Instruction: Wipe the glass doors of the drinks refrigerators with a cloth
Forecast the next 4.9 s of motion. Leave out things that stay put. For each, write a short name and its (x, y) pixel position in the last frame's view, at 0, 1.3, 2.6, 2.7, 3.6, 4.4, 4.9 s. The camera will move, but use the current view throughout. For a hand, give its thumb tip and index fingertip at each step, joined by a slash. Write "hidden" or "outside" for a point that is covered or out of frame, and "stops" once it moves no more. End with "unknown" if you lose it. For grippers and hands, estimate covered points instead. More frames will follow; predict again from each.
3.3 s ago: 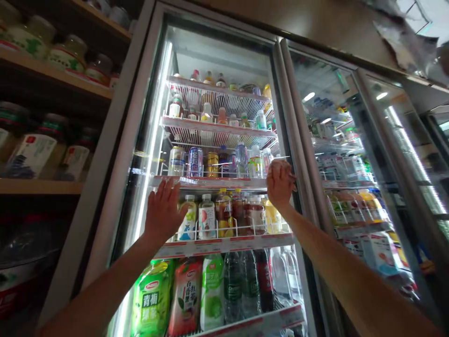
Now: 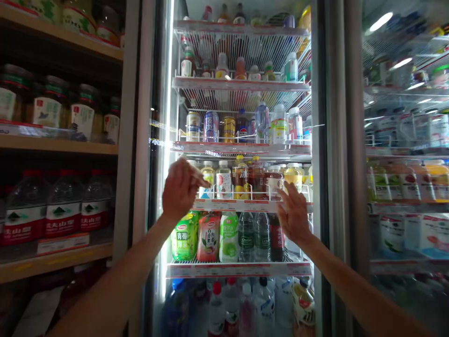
small beige cleaning cloth: (188, 173) (180, 179) (212, 180) (231, 187) (282, 175) (321, 178) (303, 173)
left hand: (203, 188)/(198, 170) (202, 196)/(198, 178) (221, 196)/(217, 176) (230, 200)/(228, 181) (201, 204)/(189, 185) stops
right hand: (277, 205)/(273, 189) (273, 216)/(268, 201) (261, 225)/(256, 206) (246, 222)/(240, 202) (274, 185)/(275, 171) (292, 187)/(300, 171) (288, 187)/(292, 170)

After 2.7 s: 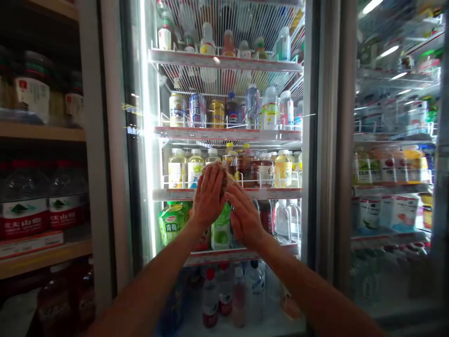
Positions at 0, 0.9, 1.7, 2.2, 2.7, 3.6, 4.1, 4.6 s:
small beige cleaning cloth: (219, 175) (272, 161) (310, 162) (292, 159) (244, 177) (209, 182) (211, 157) (147, 205)
left hand: (219, 189)/(216, 168) (188, 194)/(173, 174) (189, 194)/(175, 175) (189, 195)/(175, 175) (197, 201)/(188, 182) (176, 209)/(166, 188) (156, 232)/(148, 212) (131, 252)/(122, 229)
right hand: (235, 210)/(229, 189) (264, 171)/(264, 157) (282, 173)/(290, 156) (277, 173)/(282, 155) (252, 194)/(249, 176) (222, 189)/(209, 172) (206, 189)/(195, 170) (164, 227)/(143, 215)

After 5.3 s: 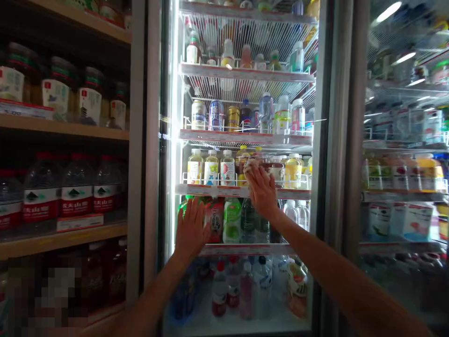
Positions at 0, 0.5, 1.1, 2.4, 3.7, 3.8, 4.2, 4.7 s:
small beige cleaning cloth: (254, 170) (254, 203) (318, 186) (274, 175) (293, 136) (256, 149) (261, 162) (197, 131)
left hand: (209, 223)/(203, 204) (224, 218)/(219, 199) (224, 218)/(220, 199) (223, 215)/(220, 196) (220, 188)/(211, 169) (222, 186)/(215, 167) (267, 170)/(264, 156) (216, 146)/(212, 132)
right hand: (250, 202)/(241, 187) (266, 210)/(256, 197) (297, 200)/(304, 185) (282, 186)/(280, 169) (276, 155)/(278, 136) (260, 163)/(259, 144) (278, 172)/(280, 155) (281, 189)/(281, 172)

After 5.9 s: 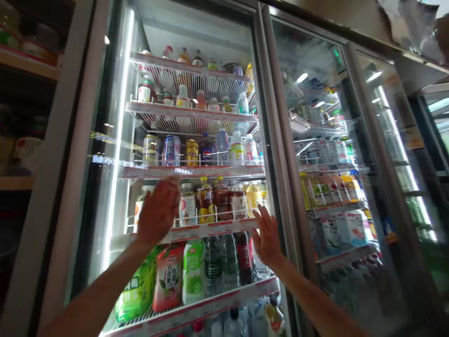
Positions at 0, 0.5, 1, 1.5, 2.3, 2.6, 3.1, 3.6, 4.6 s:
small beige cleaning cloth: (172, 185) (179, 186) (205, 183) (235, 222) (236, 259) (212, 227) (199, 249) (109, 219) (151, 185)
left hand: (179, 202)/(182, 188) (191, 205)/(193, 188) (212, 214)/(219, 198) (229, 243)/(241, 228) (220, 264)/(236, 252) (206, 254)/(217, 238) (180, 263)/(196, 249) (138, 253)/(138, 234) (160, 204)/(160, 188)
right hand: (253, 229)/(251, 212) (257, 233)/(255, 216) (263, 239)/(262, 220) (274, 255)/(269, 235) (264, 265)/(257, 244) (249, 259)/(242, 239) (237, 265)/(229, 246) (223, 263)/(216, 242) (250, 229)/(243, 213)

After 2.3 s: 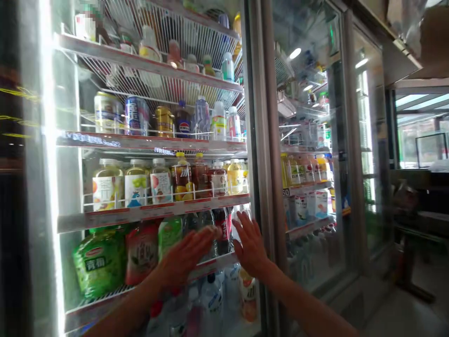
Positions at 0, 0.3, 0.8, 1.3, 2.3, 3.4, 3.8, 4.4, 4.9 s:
small beige cleaning cloth: (210, 233) (186, 204) (171, 226) (38, 195) (102, 155) (156, 146) (166, 154) (190, 149) (195, 150)
left hand: (195, 239)/(211, 227) (179, 231)/(192, 214) (148, 241)/(167, 226) (92, 234)/(87, 212) (116, 178)/(117, 160) (171, 169)/(176, 151) (159, 184)/(153, 156) (137, 190)/(126, 163) (138, 191)/(127, 163)
right hand: (238, 237)/(232, 219) (224, 233)/(218, 215) (212, 239)/(204, 221) (197, 238)/(189, 219) (226, 205)/(220, 189) (221, 192)/(216, 176) (157, 173)/(160, 151) (196, 170)/(195, 153) (204, 165)/(204, 146)

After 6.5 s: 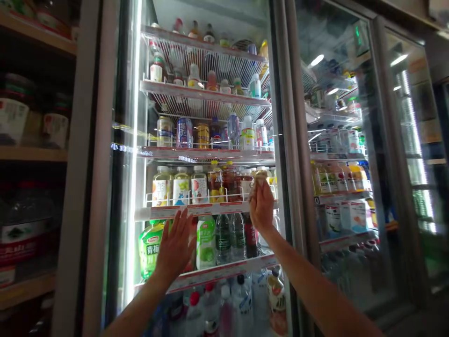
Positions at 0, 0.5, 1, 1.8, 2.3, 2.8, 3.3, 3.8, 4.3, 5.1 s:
small beige cleaning cloth: (259, 182) (250, 196) (234, 199) (159, 210) (129, 271) (200, 262) (236, 211) (262, 241) (280, 242) (208, 245)
left hand: (194, 234)/(193, 214) (198, 239)/(193, 218) (192, 243)/(190, 223) (119, 299)/(116, 271) (109, 319)/(103, 291) (169, 293)/(171, 266) (205, 286)/(206, 260) (224, 282)/(226, 259) (217, 285)/(217, 261) (170, 304)/(170, 276)
right hand: (244, 204)/(247, 187) (251, 216)/(253, 200) (234, 214)/(232, 197) (166, 248)/(151, 232) (150, 291)/(131, 279) (215, 259)/(198, 251) (239, 250)/(232, 234) (264, 254)/(263, 238) (276, 253)/(281, 236) (215, 276)/(204, 259)

